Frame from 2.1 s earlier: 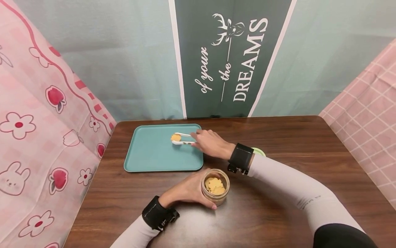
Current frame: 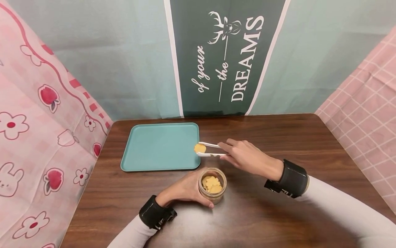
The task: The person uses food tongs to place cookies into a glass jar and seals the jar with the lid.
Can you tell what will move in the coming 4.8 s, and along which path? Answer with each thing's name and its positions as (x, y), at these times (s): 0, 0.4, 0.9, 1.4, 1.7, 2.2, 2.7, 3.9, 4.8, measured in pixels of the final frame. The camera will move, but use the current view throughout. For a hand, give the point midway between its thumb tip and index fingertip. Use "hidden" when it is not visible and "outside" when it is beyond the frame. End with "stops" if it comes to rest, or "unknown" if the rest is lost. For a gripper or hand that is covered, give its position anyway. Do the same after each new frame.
white-tipped metal food tongs: (218, 150) (225, 151) (234, 158) (238, 169) (239, 175) (238, 165) (230, 154) (212, 150) (207, 155)
small yellow cookie: (200, 148) (205, 149) (211, 156) (214, 168) (213, 179) hidden hidden hidden hidden
right hand: (224, 153) (231, 154) (239, 160) (243, 172) (243, 177) (242, 166) (235, 156) (216, 152) (212, 157)

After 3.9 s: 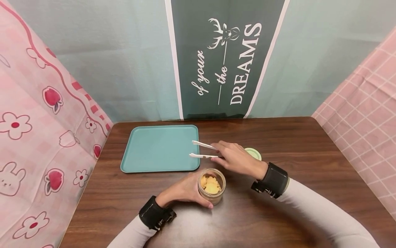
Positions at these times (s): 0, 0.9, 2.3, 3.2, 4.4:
white-tipped metal food tongs: (211, 152) (206, 157) stops
light green jar lid: (252, 155) (252, 155) (252, 155) (252, 155) (246, 161)
right hand: (215, 154) (211, 159) (213, 158) (239, 154) (248, 162)

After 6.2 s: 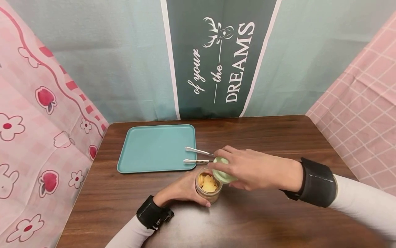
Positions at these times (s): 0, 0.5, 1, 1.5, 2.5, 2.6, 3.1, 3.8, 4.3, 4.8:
light green jar lid: (225, 170) (211, 180) stops
right hand: (224, 179) (212, 190) (208, 190) (205, 188) (206, 189) (210, 189) (211, 190) (208, 185) (210, 193) (207, 189)

